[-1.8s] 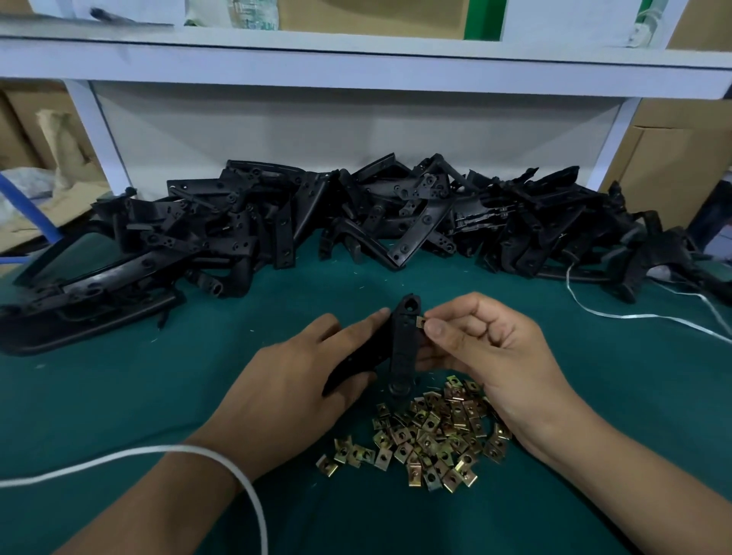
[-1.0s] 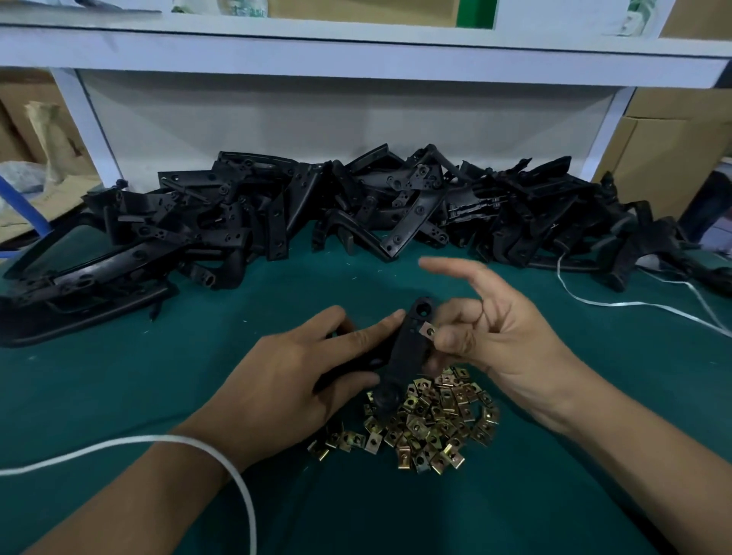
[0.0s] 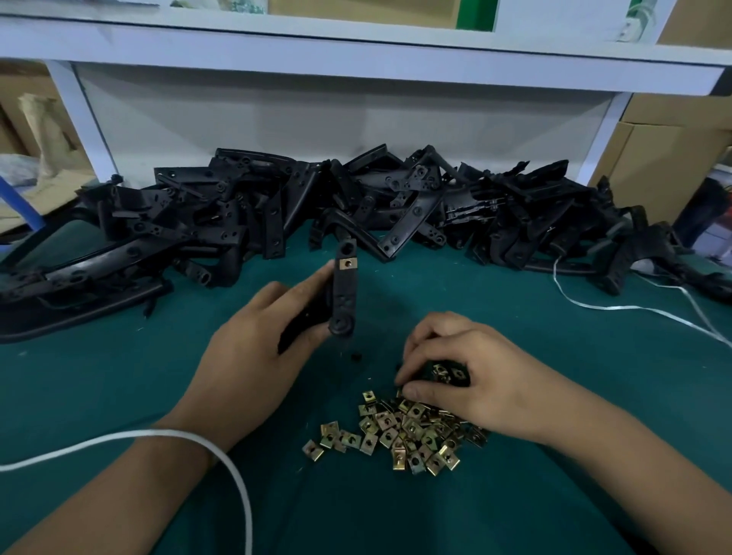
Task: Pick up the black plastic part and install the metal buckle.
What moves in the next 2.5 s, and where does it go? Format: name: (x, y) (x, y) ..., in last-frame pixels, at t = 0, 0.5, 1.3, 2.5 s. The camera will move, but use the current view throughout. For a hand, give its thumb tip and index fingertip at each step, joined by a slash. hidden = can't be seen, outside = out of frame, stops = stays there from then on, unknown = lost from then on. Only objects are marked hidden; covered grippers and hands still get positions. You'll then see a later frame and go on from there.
black angled plastic part: (327, 300) (332, 303) (362, 315) (367, 309)
brass metal buckle: (348, 263) (351, 269) (383, 291) (386, 290)
brass metal buckle: hidden (407, 369) (393, 332) (389, 331)
left hand: (325, 333)/(330, 261) (326, 334)/(333, 262) (344, 344)/(355, 268) (338, 336)/(352, 266)
right hand: (403, 392)/(397, 385) (409, 366)/(410, 361) (404, 337)/(392, 313) (401, 340)/(394, 325)

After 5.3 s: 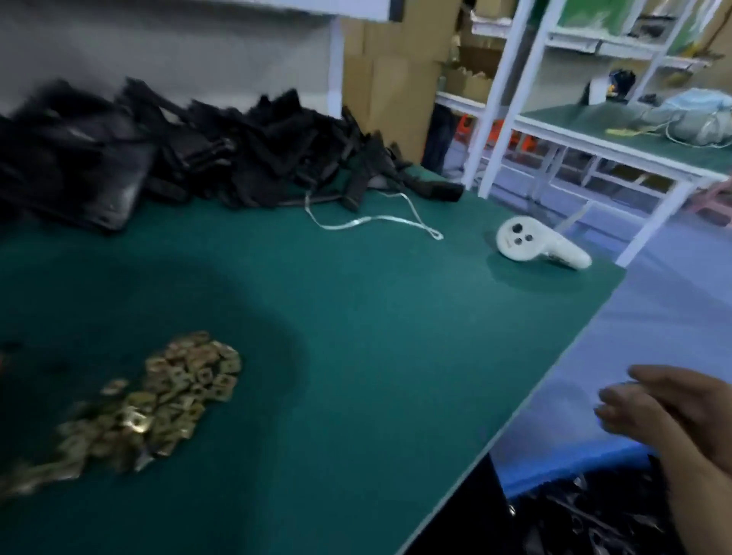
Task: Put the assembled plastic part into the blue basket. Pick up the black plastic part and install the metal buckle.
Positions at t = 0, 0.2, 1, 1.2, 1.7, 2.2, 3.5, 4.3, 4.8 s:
black angled plastic part: hidden hidden hidden hidden hidden hidden (51, 208) outside outside

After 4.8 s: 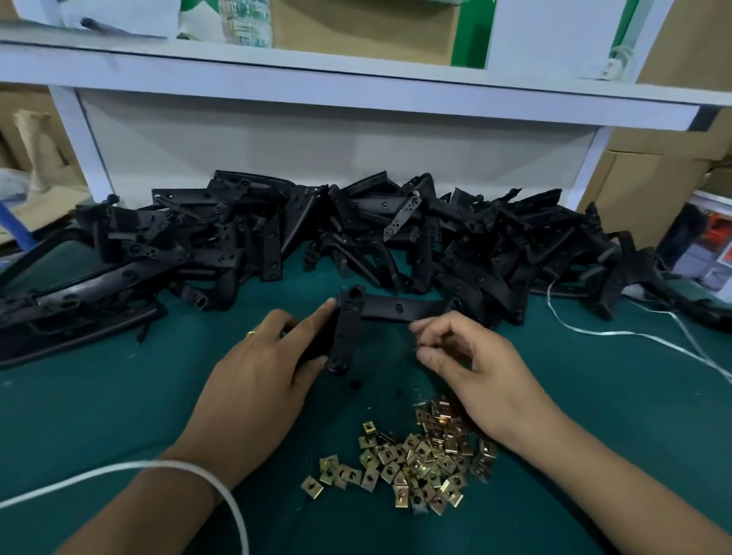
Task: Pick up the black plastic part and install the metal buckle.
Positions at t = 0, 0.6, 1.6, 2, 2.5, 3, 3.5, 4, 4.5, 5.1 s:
black angled plastic part: (335, 332) (365, 348) (375, 354) (376, 354) (383, 353) (391, 336) (395, 343) (340, 319) stops
brass metal buckle: (417, 347) (431, 323) (406, 340) (406, 339) (404, 337) (416, 336) (416, 346) (356, 301) stops
left hand: (321, 356)/(328, 289) (344, 371)/(361, 317) (347, 368)/(363, 304) (350, 368)/(368, 306) (356, 369)/(370, 304) (360, 368)/(372, 296) (364, 376)/(380, 306) (323, 345)/(321, 278) stops
right hand: (419, 355)/(421, 353) (437, 328)/(430, 316) (418, 330)/(400, 344) (415, 332)/(405, 346) (418, 330)/(407, 337) (388, 350)/(418, 384) (392, 356)/(426, 396) (356, 414)/(364, 403) (352, 445)/(365, 427) (358, 451)/(364, 441)

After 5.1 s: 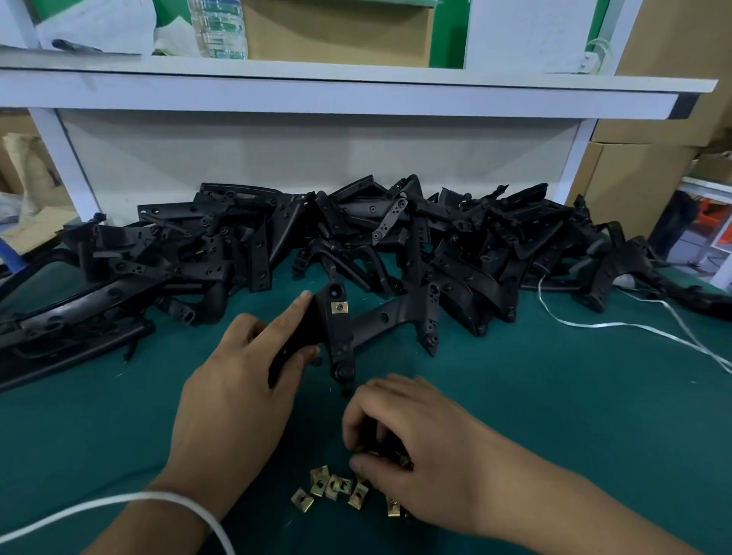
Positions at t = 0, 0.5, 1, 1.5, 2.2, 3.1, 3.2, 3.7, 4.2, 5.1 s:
black angled plastic part: (323, 326) (318, 324) (316, 323) (325, 333) (335, 339) (330, 345) (330, 346) (335, 346) (341, 345) (346, 347)
brass metal buckle: (340, 308) (334, 304) (333, 303) (344, 312) (358, 318) (355, 318) (355, 317) (358, 317) (361, 316) (367, 318)
brass metal buckle: hidden hidden (362, 414) (377, 366) (377, 351) (368, 367) stops
left hand: (309, 353)/(302, 289) (304, 349)/(295, 287) (304, 349)/(293, 288) (315, 356)/(306, 300) (325, 362)/(320, 304) (327, 368)/(328, 304) (329, 367)/(328, 303) (323, 364)/(330, 302) (316, 373)/(332, 302) (326, 371)/(337, 303)
right hand: (347, 460)/(352, 451) (343, 455)/(350, 447) (358, 401)/(368, 407) (383, 369)/(380, 366) (381, 358)/(377, 346) (384, 363)/(371, 357) (382, 364)/(372, 354) (379, 367)/(356, 343) (377, 364)/(349, 342) (375, 366)/(349, 351)

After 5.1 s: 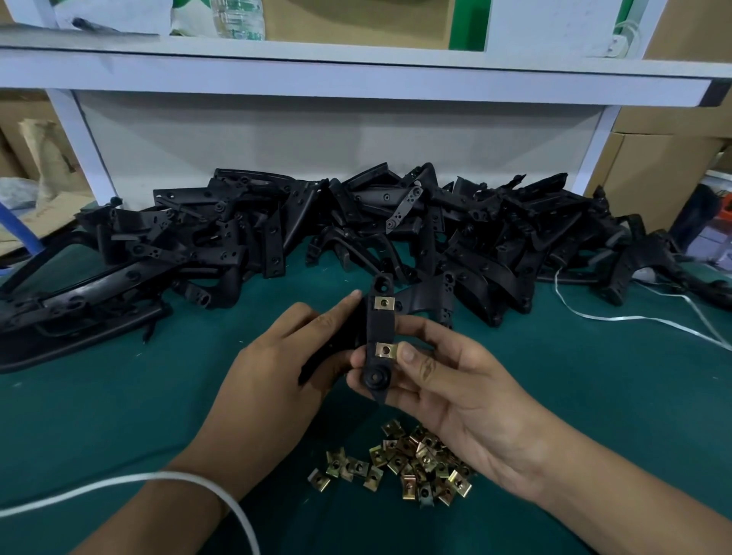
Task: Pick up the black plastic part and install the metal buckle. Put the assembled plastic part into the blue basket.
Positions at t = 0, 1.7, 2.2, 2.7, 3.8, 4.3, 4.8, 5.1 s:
black angled plastic part: (416, 298) (416, 298) (416, 298) (416, 298) (407, 281) (360, 294) (313, 302) (321, 303)

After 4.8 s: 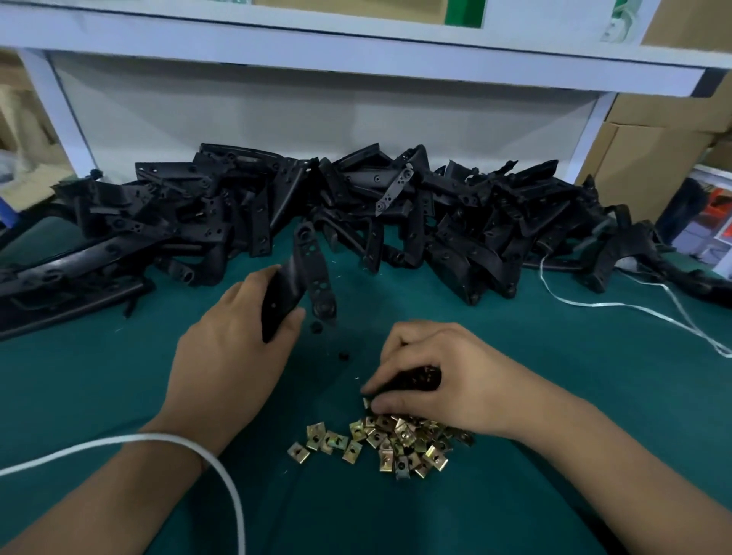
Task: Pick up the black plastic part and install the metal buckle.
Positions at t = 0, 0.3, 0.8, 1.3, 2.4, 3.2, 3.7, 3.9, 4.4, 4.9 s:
black angled plastic part: (297, 280) (308, 282) (325, 298) (328, 302) (351, 315) (363, 322) (356, 324) (354, 343) (341, 346) (337, 339)
brass metal buckle: hidden (368, 396) (393, 328) (417, 296) (394, 295) (392, 306) (383, 302) (382, 326) (372, 333) (367, 323)
brass metal buckle: hidden hidden (398, 344) hidden (374, 384) stops
left hand: (299, 309)/(278, 270) (302, 314)/(286, 274) (317, 327)/(308, 281) (323, 330)/(314, 283) (340, 346)/(351, 264) (331, 348)/(348, 272) (335, 344)/(358, 271) (326, 346)/(369, 296) (315, 359)/(359, 318) (312, 358)/(357, 318)
right hand: (374, 405)/(368, 389) (374, 397)/(376, 390) (401, 325)/(390, 313) (423, 295)/(415, 293) (407, 295)/(397, 297) (403, 305)/(401, 310) (398, 312)/(391, 293) (391, 328)/(382, 280) (380, 333)/(370, 295) (375, 331)/(392, 298)

